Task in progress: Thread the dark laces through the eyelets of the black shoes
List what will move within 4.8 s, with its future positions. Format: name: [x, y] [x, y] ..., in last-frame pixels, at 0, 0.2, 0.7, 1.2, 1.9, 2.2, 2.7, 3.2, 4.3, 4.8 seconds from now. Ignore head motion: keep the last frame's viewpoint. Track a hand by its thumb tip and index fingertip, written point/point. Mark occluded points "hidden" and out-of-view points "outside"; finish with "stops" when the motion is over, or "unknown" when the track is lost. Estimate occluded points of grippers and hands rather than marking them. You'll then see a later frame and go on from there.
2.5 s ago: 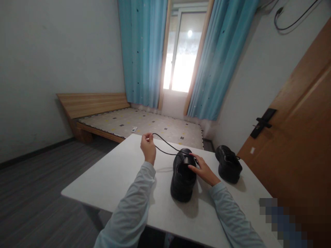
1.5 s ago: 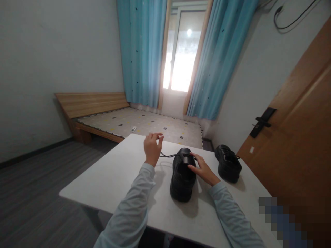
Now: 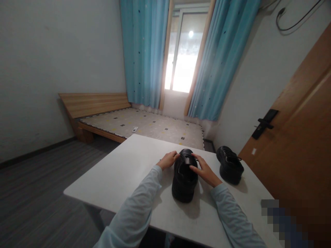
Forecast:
dark shoelace: [177, 155] [177, 153] [171, 152] [166, 150] [163, 143] [160, 148] [120, 148] [112, 158] [120, 159] [120, 159]
left hand: [180, 154]/[178, 159] [178, 150]/[177, 157] [169, 141]/[171, 147] [163, 138]/[165, 144] [160, 135]/[162, 142] [161, 135]/[161, 142] [140, 132]/[138, 135] [135, 154]/[131, 158] [200, 174]/[195, 177] [199, 174]/[194, 178]
right hand: [190, 166]/[191, 154] [191, 166]/[191, 154] [191, 166]/[192, 153] [191, 166]/[192, 154] [191, 166]/[191, 154] [192, 166]/[192, 154] [192, 167]/[192, 155] [193, 167]/[193, 154] [247, 172]/[252, 182] [254, 179]/[260, 192]

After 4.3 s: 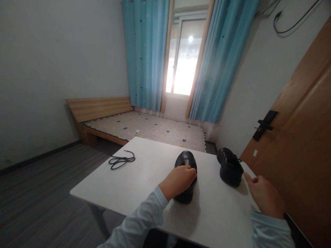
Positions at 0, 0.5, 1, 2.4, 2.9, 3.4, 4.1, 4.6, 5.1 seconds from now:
right hand: [243, 173]/[249, 183] [251, 180]/[257, 193] [203, 172]/[205, 174] [194, 164]/[191, 163] [192, 163]/[191, 164] [193, 163]/[192, 164] [193, 164]/[192, 163] [194, 165]/[192, 163] [196, 162]/[191, 162]

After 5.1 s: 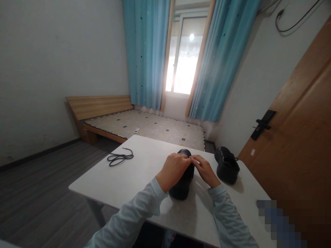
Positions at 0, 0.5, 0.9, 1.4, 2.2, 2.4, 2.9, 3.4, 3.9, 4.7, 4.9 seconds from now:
black shoe: [182, 177] [183, 178] [180, 180] [172, 167] [172, 167] [174, 180] [176, 177] [178, 177] [179, 173] [178, 171] [171, 166]
gray insole: hidden hidden [177, 167] [167, 181] [161, 161] [148, 152] [124, 157] [126, 152] [120, 157] stops
left hand: [189, 164]/[189, 164] [189, 164]/[191, 160] [182, 157]/[186, 152] [172, 207]/[181, 208] [152, 167]/[157, 164] [138, 161]/[143, 157] [119, 161]/[122, 158] [135, 159]/[131, 152] [191, 194]/[190, 174] [181, 183]/[184, 180] [172, 180]/[177, 176]
right hand: [192, 159]/[188, 159] [191, 160]/[187, 159] [189, 167]/[189, 164] [197, 164]/[194, 162] [191, 162]/[187, 159] [192, 162]/[187, 160] [188, 163]/[185, 162] [189, 164]/[185, 163] [189, 164]/[185, 163] [192, 160]/[189, 158] [191, 160]/[188, 158]

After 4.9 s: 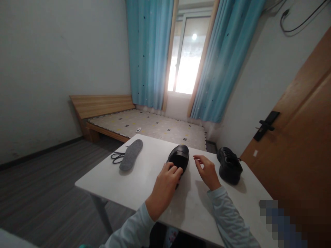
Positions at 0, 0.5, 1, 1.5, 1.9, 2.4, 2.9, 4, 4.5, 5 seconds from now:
black shoe: [177, 165] [145, 146] [131, 151] [131, 152] [129, 153] stops
black shoe: [229, 165] [229, 165] [229, 165] [229, 165] [229, 165] [229, 165] [228, 163] [224, 164] [205, 163] [187, 166]
left hand: [177, 179]/[182, 175] [145, 160]/[148, 156] [130, 159]/[133, 156] [128, 157]/[131, 153] [166, 152]/[168, 150] [185, 159]/[186, 159] [182, 166]/[185, 168] [181, 167]/[184, 168] [179, 161]/[182, 162] [179, 157]/[180, 158]
right hand: [196, 160]/[193, 158] [194, 162]/[191, 161] [194, 162]/[191, 161] [194, 162]/[191, 161] [195, 162]/[191, 161] [200, 159]/[196, 157] [220, 158]/[221, 153] [222, 161]/[224, 161] [202, 158]/[203, 160] [183, 167]/[184, 172]

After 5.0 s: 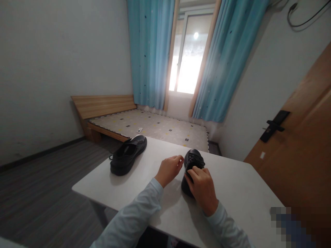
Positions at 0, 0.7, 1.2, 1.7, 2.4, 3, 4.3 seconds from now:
black shoe: [193, 172] [191, 177] [192, 180] [192, 180] [193, 180] stops
dark shoelace: [194, 158] [194, 158] [194, 164] [194, 165] [202, 164] [202, 169] [203, 170]
left hand: [182, 161]/[183, 161] [188, 168]/[189, 157] [191, 171]/[190, 160] [189, 170]/[188, 161] [189, 170]/[189, 164] [190, 171]/[189, 164] [194, 163]/[194, 162]
right hand: [188, 173]/[189, 179] [184, 181]/[185, 180] [199, 166]/[203, 168] [198, 167]/[200, 171] [211, 159]/[212, 163] [214, 159]/[215, 164] [200, 167]/[198, 165]

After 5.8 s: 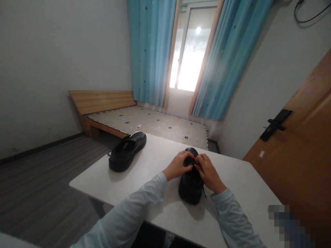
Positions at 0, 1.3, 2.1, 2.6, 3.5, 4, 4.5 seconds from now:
dark shoelace: [195, 165] [198, 165] [199, 167] [202, 172] [197, 164] stops
right hand: [197, 164]/[196, 165] [199, 164]/[197, 162] [203, 167]/[207, 167] [224, 156]/[215, 161] [196, 161]/[198, 164] [197, 159]/[199, 162] [196, 158]/[198, 161]

